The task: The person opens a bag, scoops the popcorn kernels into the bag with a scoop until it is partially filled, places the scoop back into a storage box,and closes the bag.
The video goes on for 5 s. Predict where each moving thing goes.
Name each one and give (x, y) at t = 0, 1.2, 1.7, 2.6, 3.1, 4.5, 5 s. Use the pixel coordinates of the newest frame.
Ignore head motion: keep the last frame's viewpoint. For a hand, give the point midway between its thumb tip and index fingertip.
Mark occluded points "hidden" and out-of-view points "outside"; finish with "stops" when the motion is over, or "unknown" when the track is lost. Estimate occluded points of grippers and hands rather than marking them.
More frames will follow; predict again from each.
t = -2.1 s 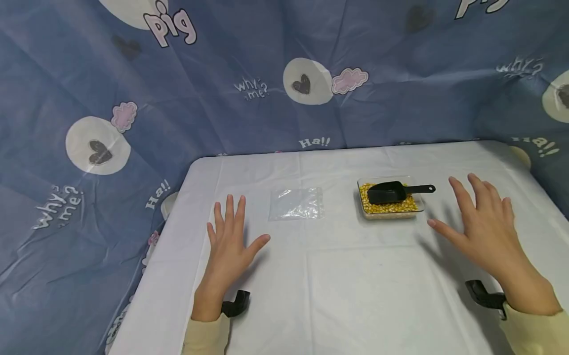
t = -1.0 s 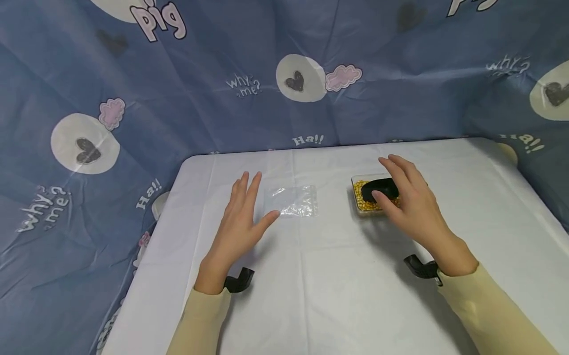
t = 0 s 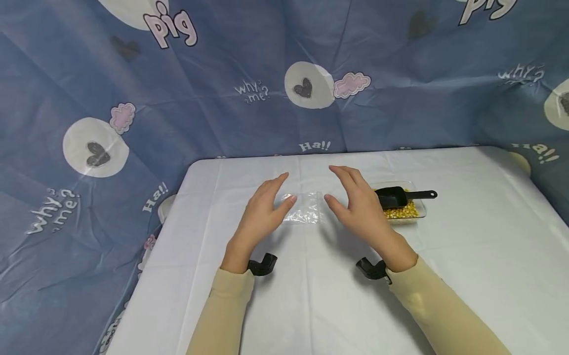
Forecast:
small clear plastic zip bag: (300, 208) (305, 208) (307, 208) (310, 211) (317, 206) (320, 207) (313, 213)
left hand: (286, 185) (295, 208) (295, 215) (296, 217) (302, 212) (305, 206) (307, 201)
right hand: (322, 181) (315, 202) (316, 204) (315, 203) (317, 198) (320, 196) (314, 201)

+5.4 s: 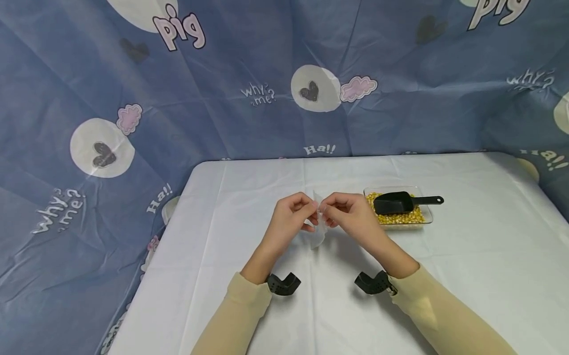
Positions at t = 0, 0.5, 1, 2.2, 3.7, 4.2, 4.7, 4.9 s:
left hand: (311, 207) (314, 208) (313, 209) (310, 215) (291, 210) (283, 218) (286, 215) (303, 205)
right hand: (315, 209) (313, 213) (316, 212) (319, 216) (329, 207) (332, 214) stops

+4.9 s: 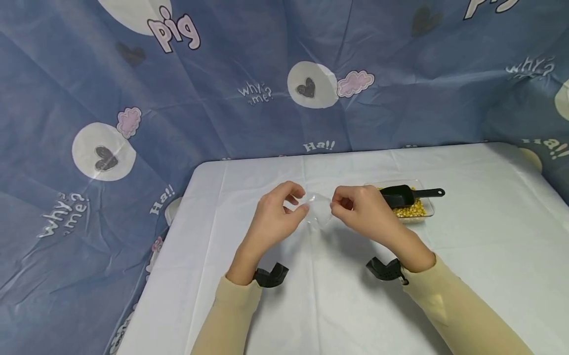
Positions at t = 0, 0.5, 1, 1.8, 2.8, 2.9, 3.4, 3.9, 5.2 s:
left hand: (302, 202) (315, 203) (321, 206) (320, 202) (316, 201) (316, 202) (321, 206) stops
right hand: (328, 208) (329, 203) (328, 201) (326, 203) (320, 209) (321, 208) (330, 207) (360, 201) (412, 185)

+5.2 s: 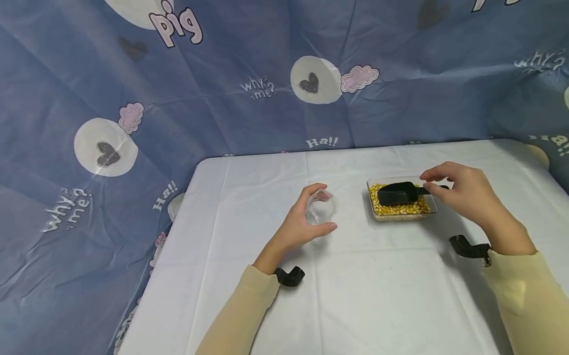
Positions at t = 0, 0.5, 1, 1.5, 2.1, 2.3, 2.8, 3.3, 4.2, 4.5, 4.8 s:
black plastic scoop: (405, 193) (405, 193) (407, 193) (421, 192) (432, 191) (433, 193) (424, 199) (413, 199) (403, 199) stops
right hand: (417, 182) (414, 192) (414, 195) (431, 193) (442, 192) (443, 194) (434, 200) (420, 202) (409, 202) stops

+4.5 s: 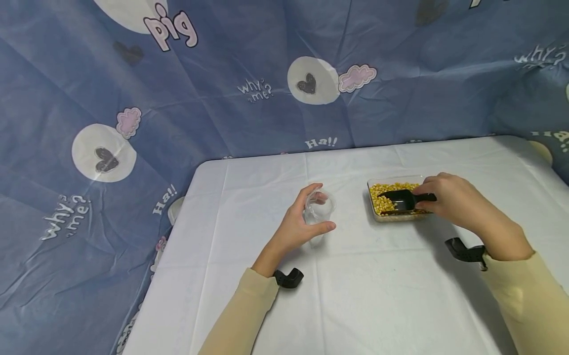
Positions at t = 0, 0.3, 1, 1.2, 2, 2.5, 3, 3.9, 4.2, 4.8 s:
small clear plastic zip bag: (318, 209) (317, 208) (318, 209) (319, 209) (324, 212) (327, 215) (333, 218) (339, 228) stops
black plastic scoop: (402, 199) (403, 198) (410, 191) (410, 190) (407, 188) (402, 191) (396, 196) (372, 213) (369, 215) (362, 216)
scoopful of yellow popcorn kernels: (385, 203) (385, 201) (396, 193) (398, 192) (393, 190) (388, 193) (382, 199) (360, 219) (357, 219) (350, 220)
left hand: (322, 203) (321, 204) (323, 205) (324, 206) (328, 209) (332, 213) (338, 217) (347, 223) stops
right hand: (409, 203) (411, 202) (416, 194) (418, 193) (416, 192) (413, 193) (406, 199) (381, 216) (379, 216) (373, 214)

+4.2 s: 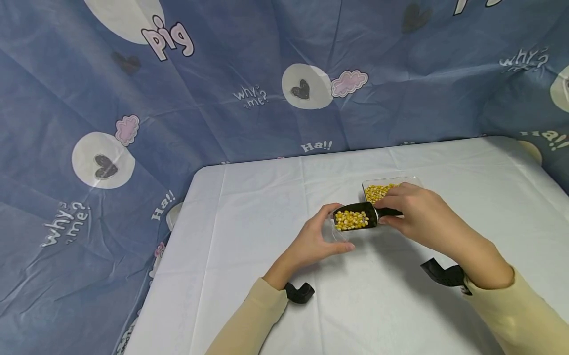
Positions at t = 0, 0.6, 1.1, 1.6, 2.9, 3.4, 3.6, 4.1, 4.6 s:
black plastic scoop: (363, 215) (356, 216) (352, 219) (351, 218) (358, 206) (372, 194) (380, 190) (391, 188) (397, 196)
scoopful of yellow popcorn kernels: (351, 220) (345, 220) (343, 223) (342, 225) (320, 258) stops
right hand: (372, 216) (366, 215) (362, 212) (360, 212) (372, 200) (386, 192) (392, 190) (401, 190) (406, 199)

